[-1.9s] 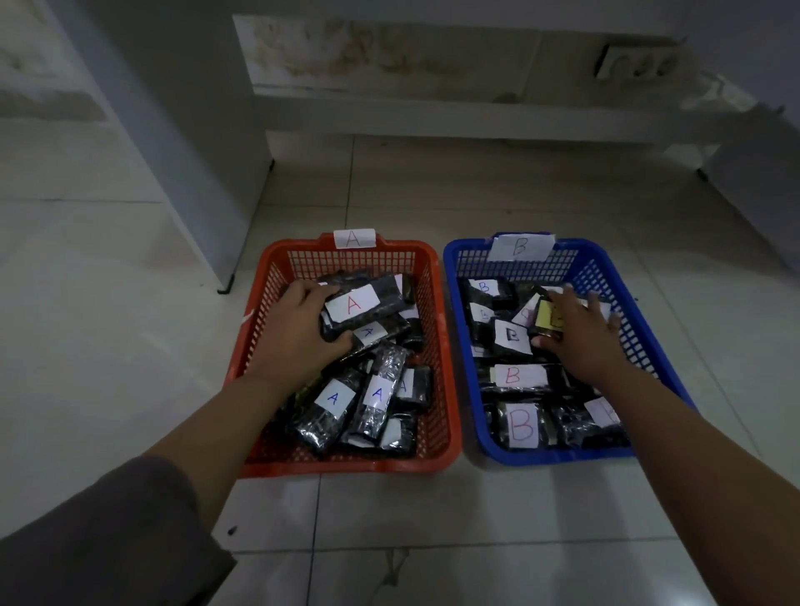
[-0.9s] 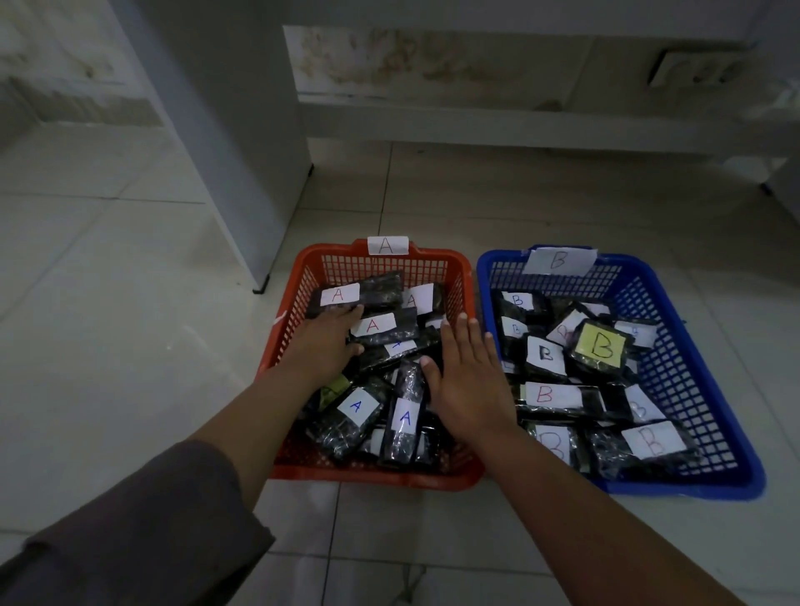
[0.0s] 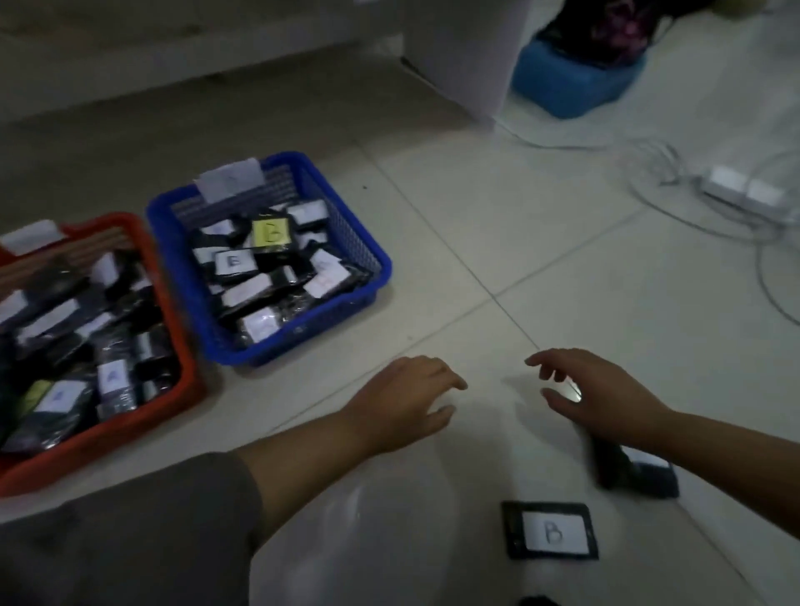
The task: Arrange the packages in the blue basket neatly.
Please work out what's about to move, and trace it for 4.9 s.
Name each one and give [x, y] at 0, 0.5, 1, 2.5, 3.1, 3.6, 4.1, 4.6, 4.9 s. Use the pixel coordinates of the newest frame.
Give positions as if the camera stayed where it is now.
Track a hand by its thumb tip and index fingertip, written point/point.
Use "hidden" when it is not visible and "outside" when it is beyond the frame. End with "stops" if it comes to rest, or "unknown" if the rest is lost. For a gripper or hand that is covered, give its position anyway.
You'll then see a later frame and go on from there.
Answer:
flat black package with large white B label: [550, 530] [564, 529] [446, 351] [132, 227] [224, 260] [268, 302] stops
puffy black pouch with white B label: [635, 465] [645, 454] [564, 396] [254, 199] [311, 266] [324, 259] [337, 258] stops
left hand: [454, 407]/[462, 384] [544, 557]/[552, 500] [422, 384]/[428, 331] [155, 256]/[116, 206] [236, 285]/[218, 247] [273, 326]/[259, 288] [231, 220]/[230, 209] [225, 215]/[233, 207] [231, 235]/[240, 227]
right hand: [541, 395]/[524, 368] [645, 519]/[650, 414] [569, 436]/[555, 376] [271, 233]/[254, 173] [319, 304]/[298, 253] [332, 287]/[310, 249] [262, 172]/[263, 177] [313, 177]/[307, 175] [301, 200]/[288, 188]

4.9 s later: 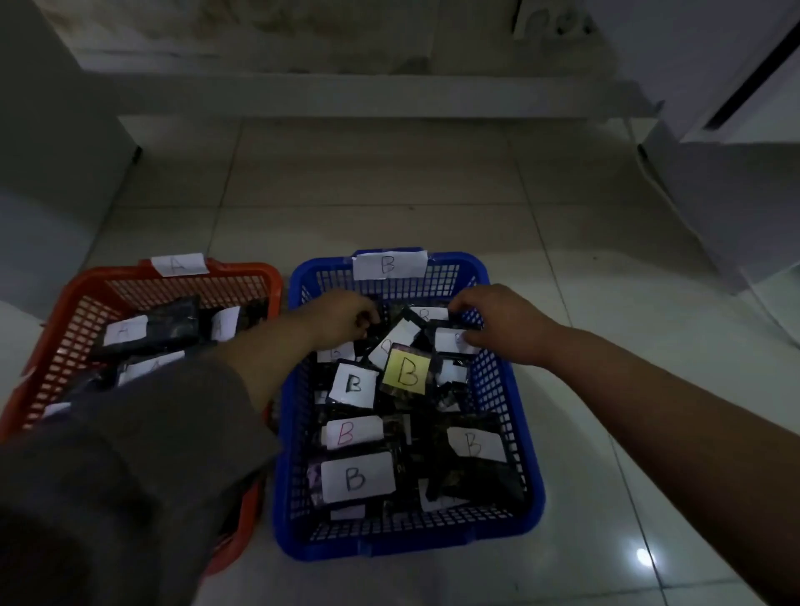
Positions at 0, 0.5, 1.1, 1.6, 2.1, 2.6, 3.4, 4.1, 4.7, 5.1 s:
puffy black pouch with white B label: [475, 457] [475, 457] [475, 457] [475, 457] [475, 457] [475, 457] [468, 463] [430, 297] [416, 306] [408, 301]
small black box with blue B on white label: [456, 341] [457, 340] [454, 334] [457, 360] [468, 348] [443, 323] [368, 353] [369, 352] [368, 346] [351, 294]
black packet with red B on white label: [395, 342] [395, 342] [395, 342] [395, 342] [384, 336] [351, 348] [330, 365] stops
left hand: [362, 331]/[376, 321] [333, 341]/[360, 306] [332, 354]/[342, 330] [326, 414]/[340, 383] [390, 357]/[381, 331] [350, 349]/[359, 326] [358, 354]/[363, 342] [359, 349]/[371, 335] [358, 339]/[371, 330] [339, 285]/[349, 276]
right hand: [459, 336]/[451, 309] [437, 317]/[421, 295] [453, 352]/[435, 312] [455, 355]/[448, 339] [468, 343]/[454, 324] [444, 314]/[433, 298] [461, 462]/[436, 395] [441, 328]/[431, 265] [434, 331]/[429, 283] [405, 396]/[396, 347]

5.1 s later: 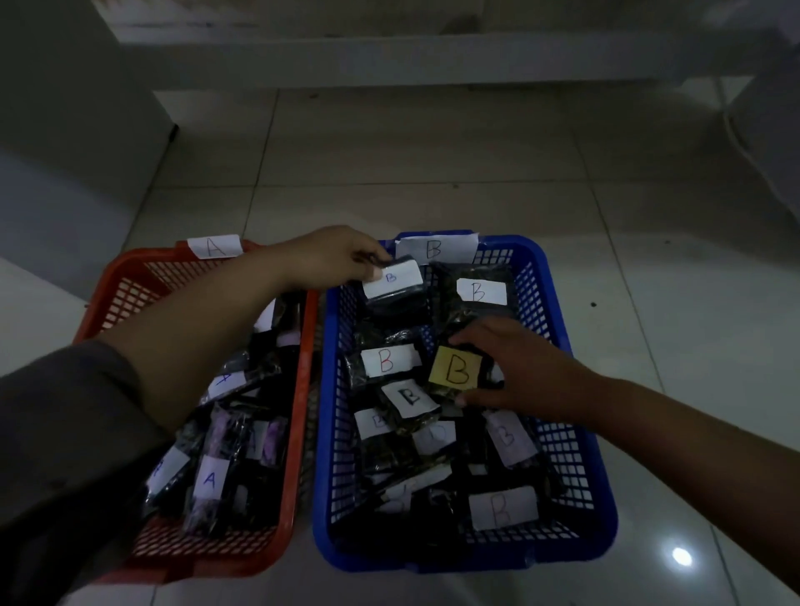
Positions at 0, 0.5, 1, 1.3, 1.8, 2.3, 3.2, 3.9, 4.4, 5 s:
small black package with yellow B label: [456, 370] [510, 331] [518, 355] hidden hidden hidden hidden [526, 355] stops
small black box with blue B on white label: [394, 281] [428, 302] [460, 347] [462, 354] [469, 355] [467, 358] [457, 307] [411, 337] [415, 327] [471, 323]
black packet with red B on white label: [389, 360] [389, 360] [389, 360] [394, 366] [400, 283] [404, 291] [399, 299] stops
small black package with bold black B label: [410, 400] [410, 400] [410, 400] [410, 400] [410, 400] [410, 400] [423, 409] [467, 433] stops
shiny dark packet with blue B label: [378, 432] [378, 432] [378, 432] [378, 432] [378, 432] [378, 432] [378, 432] [354, 491] [361, 476] [361, 476]
left hand: [382, 272]/[392, 262] [420, 295]/[417, 291] [453, 336]/[452, 327] [418, 349]/[426, 322] [376, 283]/[381, 260] [385, 310]/[407, 261] [417, 420]/[412, 390] [427, 445]/[444, 419] [372, 384]/[364, 336] [449, 359]/[448, 267]
right hand: [454, 397]/[444, 341] [511, 370]/[490, 299] [489, 383]/[475, 301] [474, 373]/[461, 331] [480, 375]/[469, 340] [477, 380]/[464, 337] [461, 333]/[463, 286] [425, 358]/[418, 317] [425, 346]/[414, 311] [479, 350]/[477, 287]

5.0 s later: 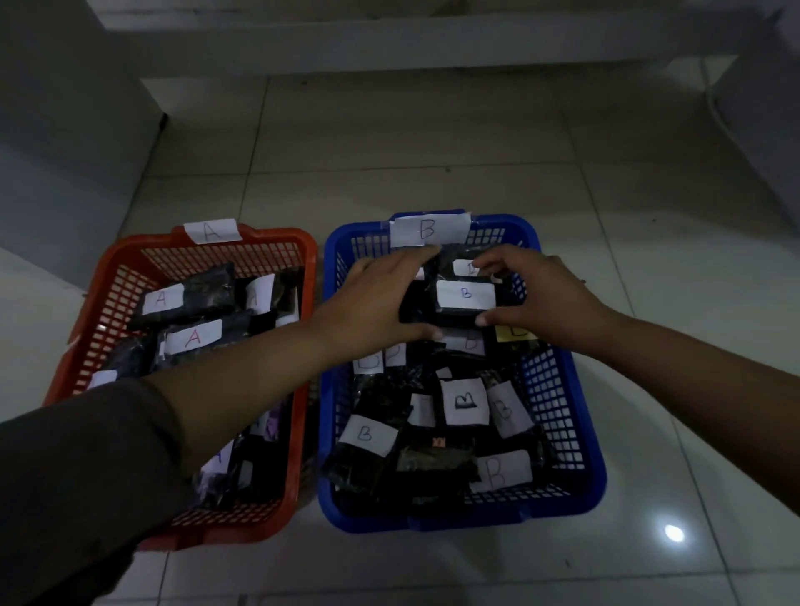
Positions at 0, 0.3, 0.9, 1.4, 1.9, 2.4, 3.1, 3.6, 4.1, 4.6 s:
small black package with yellow B label: [515, 332] [519, 326] [409, 312] stops
small black box with blue B on white label: [465, 297] [423, 262] [354, 243] [361, 254] [388, 274] [383, 274] [387, 290] [391, 298] [407, 311] [441, 325]
small black package with bold black B label: [464, 402] [464, 402] [464, 402] [464, 402] [462, 392] [409, 359] [404, 359] [400, 363] stops
left hand: [444, 332]/[441, 244] [415, 282]/[421, 242] [352, 269]/[351, 225] [355, 279]/[357, 232] [380, 299]/[384, 249] [380, 300]/[380, 257] [380, 315]/[383, 271] [381, 321]/[388, 275] [402, 335]/[405, 295] [432, 347]/[441, 304]
right hand: [474, 324]/[470, 263] [518, 356]/[503, 274] [412, 348]/[404, 285] [406, 338]/[397, 279] [465, 427]/[426, 365] [414, 347]/[409, 327] [411, 388]/[420, 367] [414, 378]/[399, 356] [504, 357]/[497, 328] [525, 369]/[519, 341]

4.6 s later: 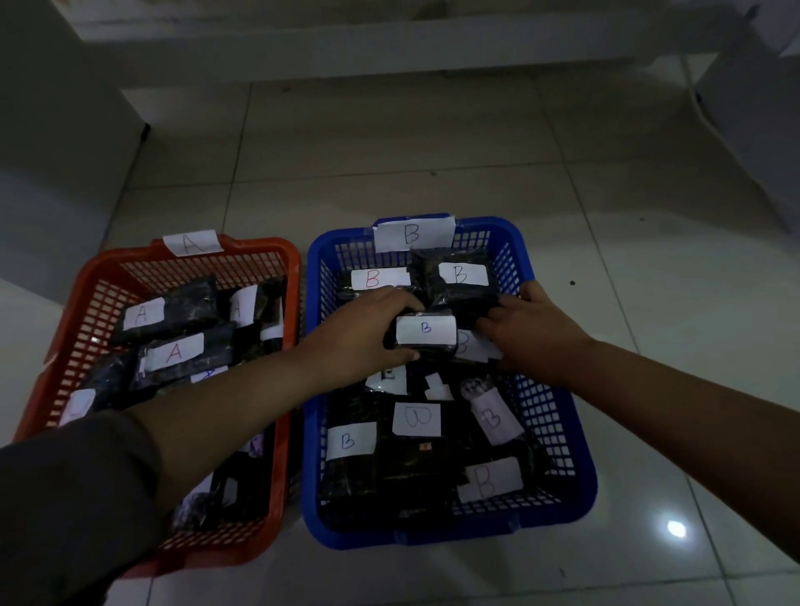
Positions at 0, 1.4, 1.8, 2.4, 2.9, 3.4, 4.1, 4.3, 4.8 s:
small black box with blue B on white label: [426, 332] [363, 275] stops
shiny dark packet with blue B label: [351, 455] [351, 455] [350, 456] [388, 379] [392, 385] [394, 369] [390, 362] stops
long black and purple package with red B label: [495, 416] [496, 416] [494, 419] [488, 364] [499, 337] [508, 363] [521, 356] [521, 358] [532, 350]
left hand: [418, 355]/[425, 311] [401, 414]/[414, 379] [358, 438]/[395, 412] [385, 362]/[393, 340] [389, 351]/[408, 334] [380, 331]/[417, 317] [440, 478]/[454, 458] [429, 453]/[444, 438] [469, 391]/[477, 378]
right hand: [514, 373]/[507, 346] [482, 413]/[481, 360] [482, 413]/[468, 350] [497, 337]/[494, 298] [505, 312]/[497, 261] [511, 342]/[498, 299] [523, 337]/[517, 296] [524, 339]/[520, 297] [541, 332]/[535, 292]

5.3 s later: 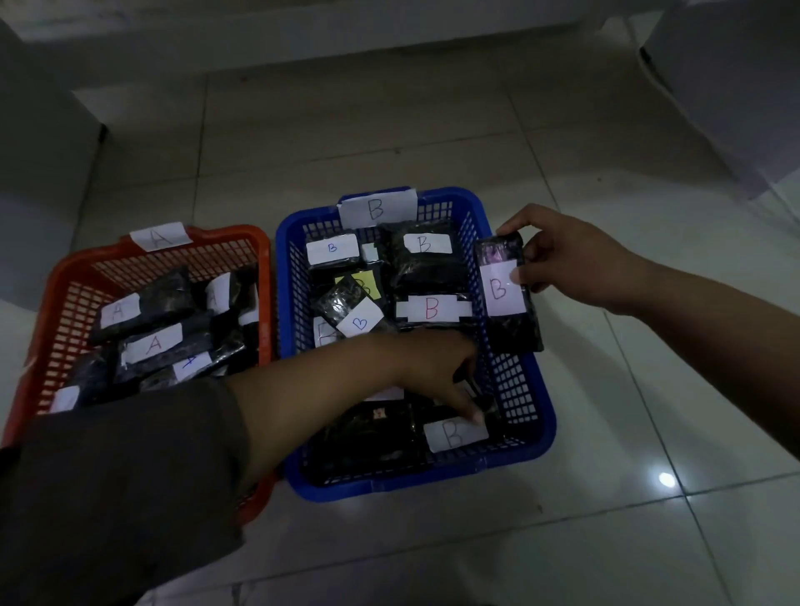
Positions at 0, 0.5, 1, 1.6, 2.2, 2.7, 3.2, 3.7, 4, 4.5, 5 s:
shiny dark packet with blue B label: [356, 315] [356, 315] [356, 315] [356, 315] [356, 315] [356, 315] [356, 315] [356, 315] [350, 315] [336, 318] [341, 320]
long black and purple package with red B label: [505, 292] [491, 309] [470, 377] [468, 381] [463, 381] stops
dark packet with wide red B label: [456, 432] [433, 411] [425, 421] [430, 417] [463, 402] [480, 323] [448, 267] stops
long black package with thin dark B label: hidden hidden hidden hidden [418, 346] [444, 353] [401, 304] [424, 289] [502, 263] [473, 321] [469, 336]
left hand: [486, 418]/[475, 376] [429, 415]/[456, 369] [416, 432]/[450, 384] [423, 428]/[450, 376] [421, 353]/[415, 344] [409, 342]/[403, 335] [377, 321]/[366, 307] [418, 328]/[411, 317] [411, 390]/[408, 378] [415, 361]/[411, 324] [422, 377]/[432, 354]
right hand: [513, 277]/[498, 240] [497, 294]/[483, 256] [483, 350]/[466, 322] [472, 371]/[469, 364] [484, 386]/[464, 362] [477, 302]/[460, 294] [448, 238]/[444, 224] [429, 269]/[425, 241] [504, 242]/[509, 213] [471, 301]/[466, 276] [469, 314]/[462, 289]

